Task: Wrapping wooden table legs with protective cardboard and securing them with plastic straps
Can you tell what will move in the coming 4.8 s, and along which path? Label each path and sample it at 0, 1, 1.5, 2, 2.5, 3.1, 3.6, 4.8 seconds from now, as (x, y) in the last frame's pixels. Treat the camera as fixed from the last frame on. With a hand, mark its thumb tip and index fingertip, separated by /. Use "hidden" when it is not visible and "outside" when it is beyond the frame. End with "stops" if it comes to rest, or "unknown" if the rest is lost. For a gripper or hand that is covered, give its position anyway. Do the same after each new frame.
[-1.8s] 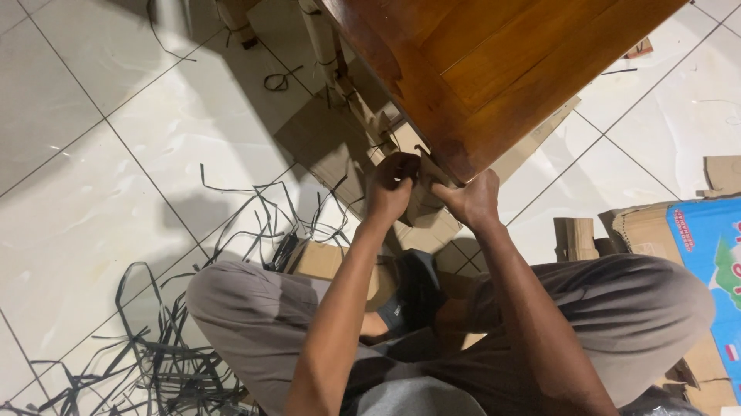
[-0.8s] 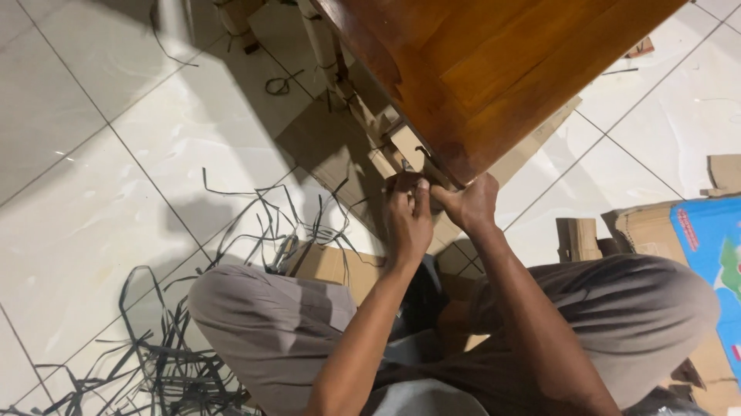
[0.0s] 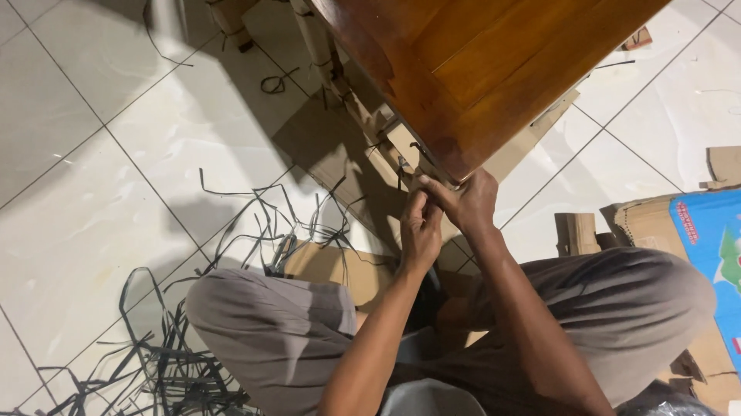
dark plastic strap: (424, 185) (452, 193) (451, 196) (450, 204) (439, 197) (437, 208) (441, 201) (444, 195)
right hand: (428, 182)/(451, 179) (465, 196)/(463, 188) (454, 203)/(453, 196) (443, 221)/(443, 217) (442, 196)/(447, 197) (443, 197)/(443, 202) (447, 207)/(449, 208) (452, 209)/(446, 206)

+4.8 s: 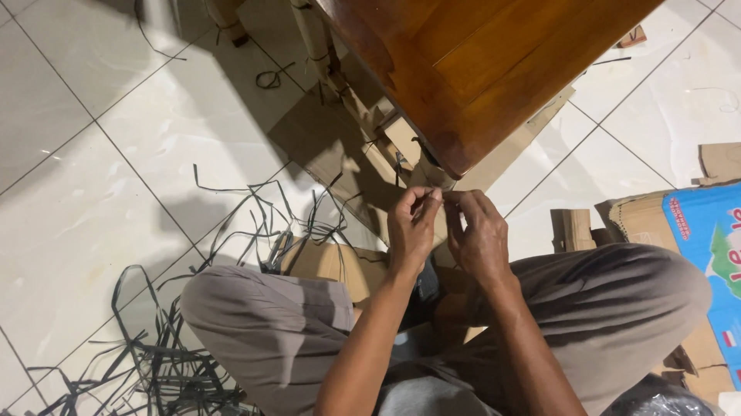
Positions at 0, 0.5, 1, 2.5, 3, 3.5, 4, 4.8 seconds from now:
left hand: (438, 192)/(440, 194) (432, 192)/(430, 191) (436, 198)/(433, 194) (430, 198)/(430, 196) (423, 172)/(419, 176) (421, 174)/(419, 178) (430, 182)/(430, 187) (418, 178)/(414, 181)
right hand: (451, 207)/(445, 204) (446, 198)/(445, 200) (445, 200)/(441, 199) (446, 198)/(450, 194) (466, 183)/(466, 180) (456, 195)/(450, 189) (462, 195)/(458, 190) (462, 194)/(454, 183)

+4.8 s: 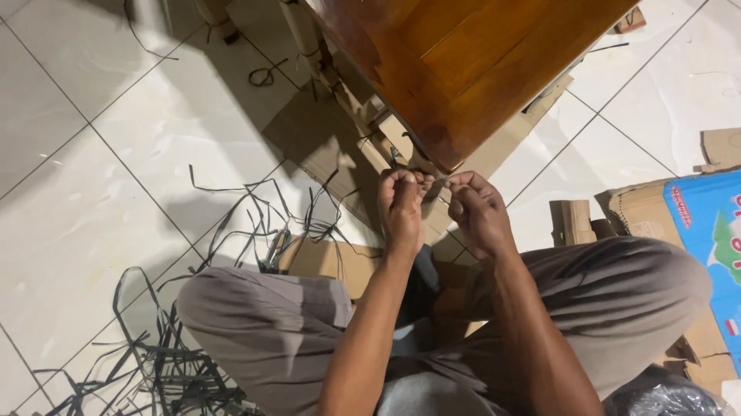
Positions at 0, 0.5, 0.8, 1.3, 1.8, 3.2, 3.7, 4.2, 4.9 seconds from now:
left hand: (412, 176)/(408, 179) (425, 187)/(428, 192) (412, 175)/(416, 183) (414, 180)/(416, 187) (433, 187)/(439, 189) (435, 177)/(434, 172) (433, 177)/(434, 173) (431, 177)/(436, 173) (433, 183)/(434, 180)
right hand: (457, 191)/(449, 181) (457, 181)/(454, 176) (451, 189)/(447, 190) (450, 189)/(448, 180) (436, 184)/(434, 179) (441, 183)/(455, 181) (442, 184)/(442, 178) (441, 185)/(438, 184) (438, 186)/(435, 184)

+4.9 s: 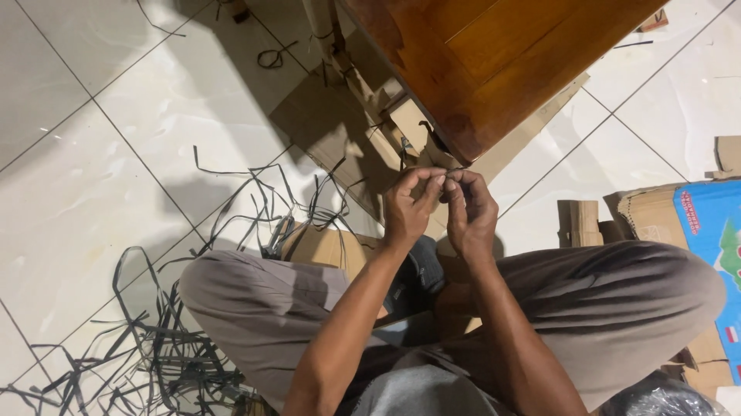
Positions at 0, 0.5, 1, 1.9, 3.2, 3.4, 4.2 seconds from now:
left hand: (444, 178)/(445, 175) (442, 173)/(442, 171) (435, 169)/(437, 166) (445, 171)/(441, 172) (359, 199)/(356, 195) (306, 201)/(306, 198) (360, 239)/(358, 239)
right hand: (449, 182)/(446, 179) (449, 181)/(448, 175) (456, 177)/(463, 174) (461, 178)/(469, 168) (461, 193)/(464, 189) (440, 199)/(444, 197) (376, 255)/(367, 241)

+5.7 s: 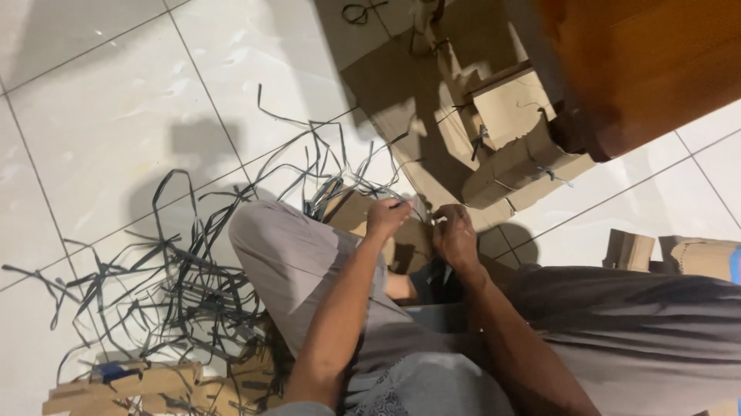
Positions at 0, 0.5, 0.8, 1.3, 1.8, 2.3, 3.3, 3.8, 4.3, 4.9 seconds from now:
thin dark plastic strap: (412, 206) (421, 200) (429, 187) (439, 146) (450, 146) (516, 171) (478, 175) (478, 172) (478, 169) (489, 174)
left hand: (412, 206)/(408, 209) (429, 207)/(424, 206) (440, 192)/(433, 193) (455, 150)/(452, 151) (453, 143)/(451, 144) (512, 171)/(484, 143) (483, 173)/(475, 188) (470, 178)/(464, 182) (471, 161)/(468, 135) (475, 162)/(471, 168)
right hand: (437, 226)/(434, 218) (436, 211)/(436, 206) (440, 200)/(441, 194) (463, 175)/(456, 186) (464, 191)/(458, 194) (558, 177)/(550, 181) (494, 168)/(502, 152) (482, 163)/(490, 159) (481, 154)/(506, 145) (514, 156)/(517, 155)

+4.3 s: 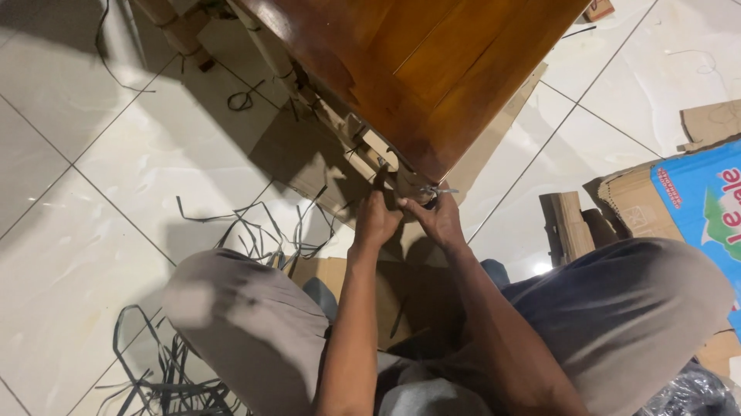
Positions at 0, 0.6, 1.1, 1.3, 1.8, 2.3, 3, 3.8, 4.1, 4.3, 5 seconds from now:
thin dark plastic strap: (405, 208) (420, 207) (416, 203) (419, 202) (418, 205) (423, 211) (429, 209) (428, 205) (434, 203) (424, 201) (429, 199)
left hand: (399, 201)/(387, 177) (404, 198)/(404, 203) (401, 195)/(394, 196) (401, 196)/(395, 198) (405, 195)/(405, 197) (407, 202)/(413, 209) (419, 215)/(425, 213) (427, 208)/(431, 208) (428, 211)/(431, 206) stops
right hand: (397, 199)/(419, 180) (429, 189)/(435, 182) (442, 197)/(437, 190) (434, 202)/(432, 198) (428, 206)/(431, 203) (429, 217)/(429, 211) (439, 212)/(437, 204) (432, 216)/(429, 214) (439, 212)/(436, 214) (421, 201)/(429, 201) (423, 200)/(431, 205)

